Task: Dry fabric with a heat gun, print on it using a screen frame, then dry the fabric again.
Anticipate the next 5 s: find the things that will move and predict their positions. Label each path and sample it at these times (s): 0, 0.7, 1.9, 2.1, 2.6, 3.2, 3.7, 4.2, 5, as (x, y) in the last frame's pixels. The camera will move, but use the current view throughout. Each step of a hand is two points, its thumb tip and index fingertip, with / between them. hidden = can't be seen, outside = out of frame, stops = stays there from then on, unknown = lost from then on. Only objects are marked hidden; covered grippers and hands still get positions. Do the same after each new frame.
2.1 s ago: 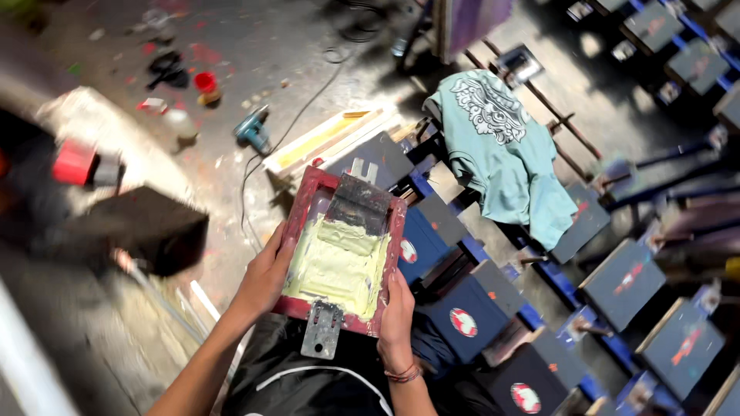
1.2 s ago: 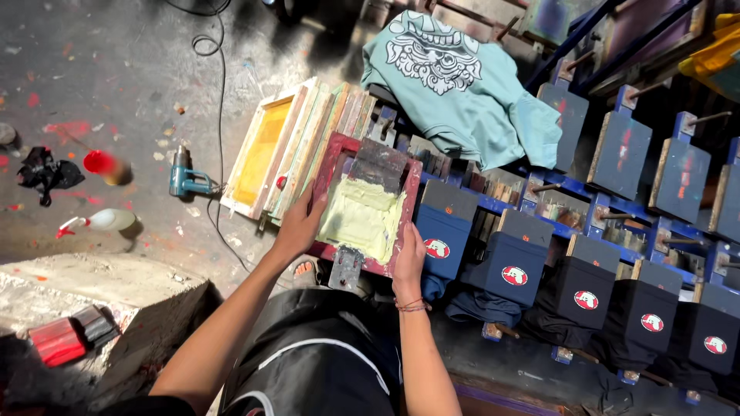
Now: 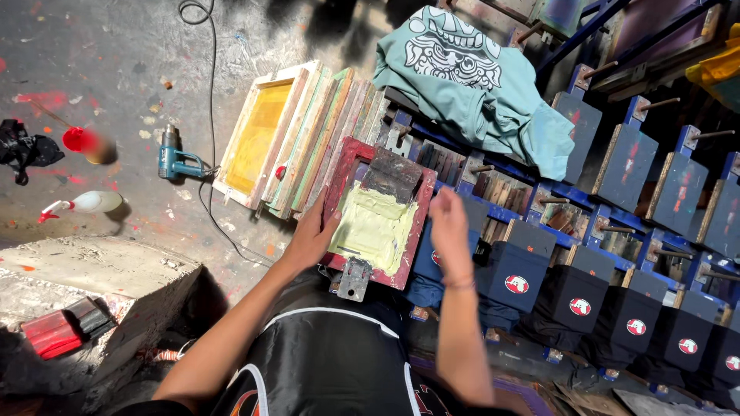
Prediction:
red screen printing frame: (376, 215) (377, 210) (374, 204) (372, 199) (371, 200) (371, 202) (375, 198) (371, 193) (374, 200)
dark ink-stained squeegee: (392, 176) (395, 173) (394, 207) (401, 233) (398, 206) (367, 232) (357, 239) (358, 245) (364, 248)
left hand: (340, 213)/(326, 187) (343, 210)/(329, 186) (334, 211)/(324, 186) (334, 210)/(324, 185) (327, 212)/(321, 186) (320, 221)/(317, 200) (327, 214)/(321, 191) (342, 239)/(320, 189) (350, 252)/(321, 190)
right hand: (436, 206)/(443, 191) (412, 248)/(414, 234) (393, 226)/(407, 218) (391, 249)/(413, 242) (388, 220)/(417, 206) (379, 223)/(370, 230) (370, 254)/(358, 232) (368, 263)/(360, 236) (389, 256)/(422, 222)

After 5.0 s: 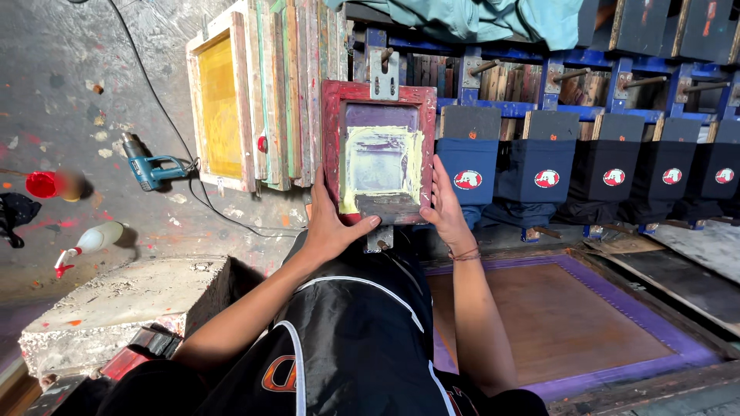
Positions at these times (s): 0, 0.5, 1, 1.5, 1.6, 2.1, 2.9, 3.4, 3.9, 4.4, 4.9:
red screen printing frame: (379, 153) (424, 159) (493, 159) (487, 157) (489, 158) (491, 155) (493, 156) (497, 159) (582, 169) (581, 164) (590, 158)
dark ink-stained squeegee: (387, 208) (431, 222) (500, 202) (491, 205) (492, 205) (477, 172) (476, 207) (495, 207) (582, 204) (579, 207) (564, 195)
left hand: (378, 221)/(319, 163) (430, 238)/(354, 169) (519, 210)/(438, 166) (496, 217)/(431, 167) (494, 216)/(430, 168) (488, 211)/(430, 164) (497, 213)/(432, 164) (503, 212)/(441, 163) (622, 214)/(539, 173) (593, 215)/(532, 172) (590, 212)/(527, 168)
right hand: (416, 207)/(435, 155) (487, 222)/(477, 161) (536, 186)/(529, 156) (523, 201)/(523, 157) (525, 203)/(524, 158) (496, 181)/(481, 167) (490, 222)/(482, 198) (521, 205)/(533, 149) (611, 192)/(604, 162) (607, 204)/(607, 157) (582, 203)/(568, 192)

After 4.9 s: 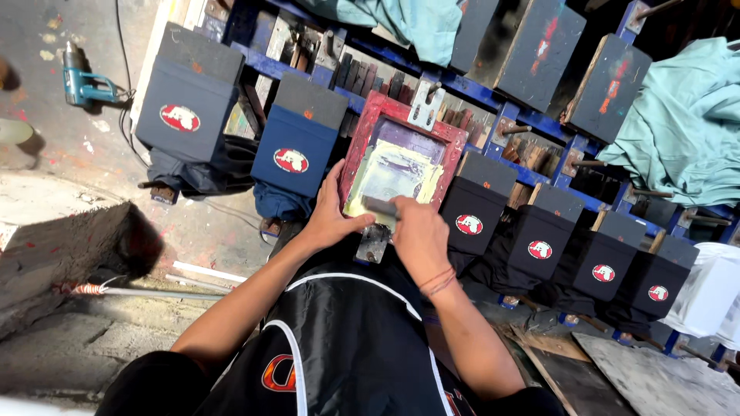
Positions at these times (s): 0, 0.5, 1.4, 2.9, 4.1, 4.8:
red screen printing frame: (402, 165) (399, 167) (500, 209) (503, 209) (583, 241) (589, 241)
dark ink-stained squeegee: (385, 207) (382, 220) (492, 249) (491, 255) (570, 283) (554, 277)
left hand: (378, 221)/(343, 158) (375, 223)/(343, 156) (504, 250)/(450, 196) (484, 261)/(442, 197) (578, 281)/(528, 231) (575, 294)/(528, 230)
right hand: (401, 222)/(390, 205) (371, 243)/(391, 207) (525, 247)/(533, 222) (493, 282)/(542, 223) (591, 284)/(605, 248) (566, 294)/(563, 276)

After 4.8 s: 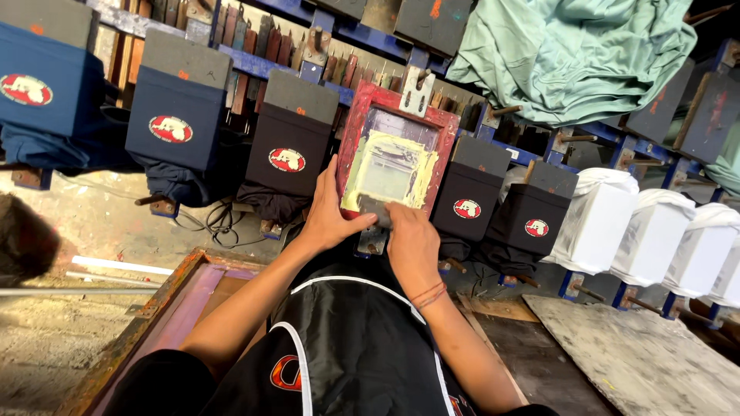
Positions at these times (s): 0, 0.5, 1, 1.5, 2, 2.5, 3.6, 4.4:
red screen printing frame: (395, 158) (398, 160) (492, 199) (497, 195) (493, 195) (498, 192) (569, 228) (580, 219)
dark ink-stained squeegee: (379, 210) (387, 213) (486, 236) (490, 238) (482, 236) (482, 206) (565, 263) (567, 261)
left hand: (377, 221)/(336, 155) (380, 223)/(336, 155) (506, 242)/(443, 186) (492, 245)/(440, 187) (482, 246)/(435, 186) (481, 243)/(436, 184) (589, 267)/(523, 215) (568, 263)/(517, 212)
right hand: (396, 229)/(387, 207) (415, 220)/(448, 174) (519, 234)/(527, 209) (523, 241)/(536, 202) (514, 242)/(529, 202) (498, 224)/(489, 209) (594, 264)/(593, 229) (555, 280)/(599, 238)

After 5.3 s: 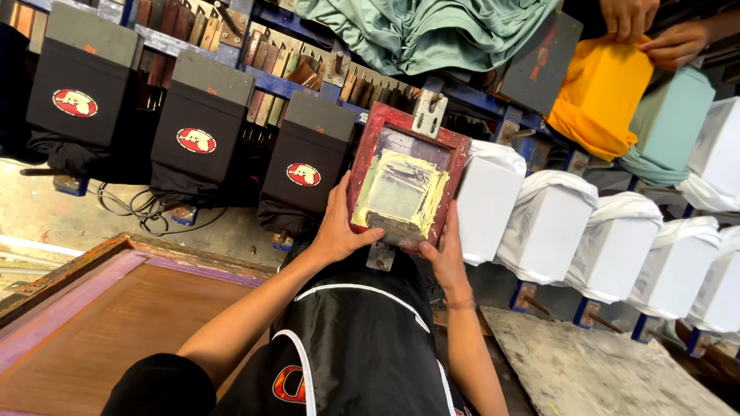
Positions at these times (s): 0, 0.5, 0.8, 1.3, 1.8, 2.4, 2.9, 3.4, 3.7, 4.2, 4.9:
dark ink-stained squeegee: (394, 228) (398, 237) (402, 238) (407, 209) (406, 213) (396, 226) (403, 216) (406, 199) (409, 181) (389, 242) (395, 238)
left hand: (385, 238)/(348, 171) (393, 238)/(349, 180) (392, 236)/(349, 181) (371, 212)/(350, 180) (370, 210)/(351, 178) (369, 212)/(351, 180) (367, 212)/(351, 181) (365, 210)/(351, 181) stops
right hand: (415, 239)/(454, 199) (424, 242)/(460, 205) (404, 263)/(450, 205) (424, 223)/(418, 216) (419, 225)/(416, 213) (411, 240)/(405, 229) (417, 226)/(415, 215) (418, 213)/(417, 202) (422, 195)/(421, 183) (410, 264)/(400, 235) (414, 257)/(402, 233)

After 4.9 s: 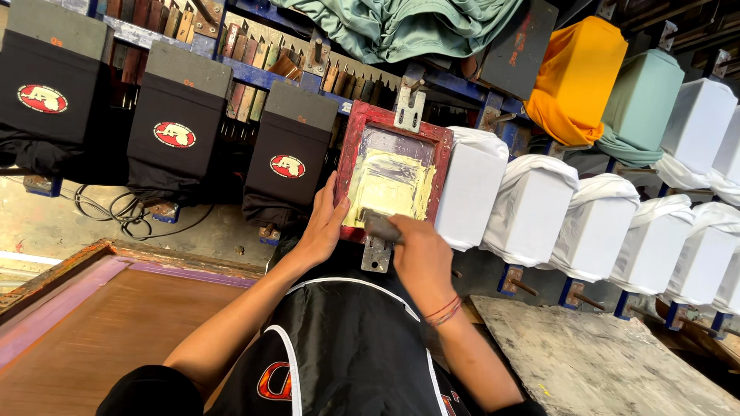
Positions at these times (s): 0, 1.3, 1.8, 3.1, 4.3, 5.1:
red screen printing frame: (392, 178) (391, 179) (392, 179) (395, 185) (395, 185) (505, 234)
dark ink-stained squeegee: (383, 226) (398, 160) (403, 150) (412, 143) (412, 143) (539, 198)
left hand: (349, 198)/(335, 171) (345, 196)/(335, 171) (345, 196)/(335, 171) (354, 193)/(335, 169) (355, 188)/(335, 167) (485, 248)/(456, 211)
right hand: (403, 244)/(390, 221) (412, 171)/(406, 156) (411, 162)/(407, 140) (435, 215)/(449, 199) (459, 174)/(472, 162) (552, 262)/(535, 242)

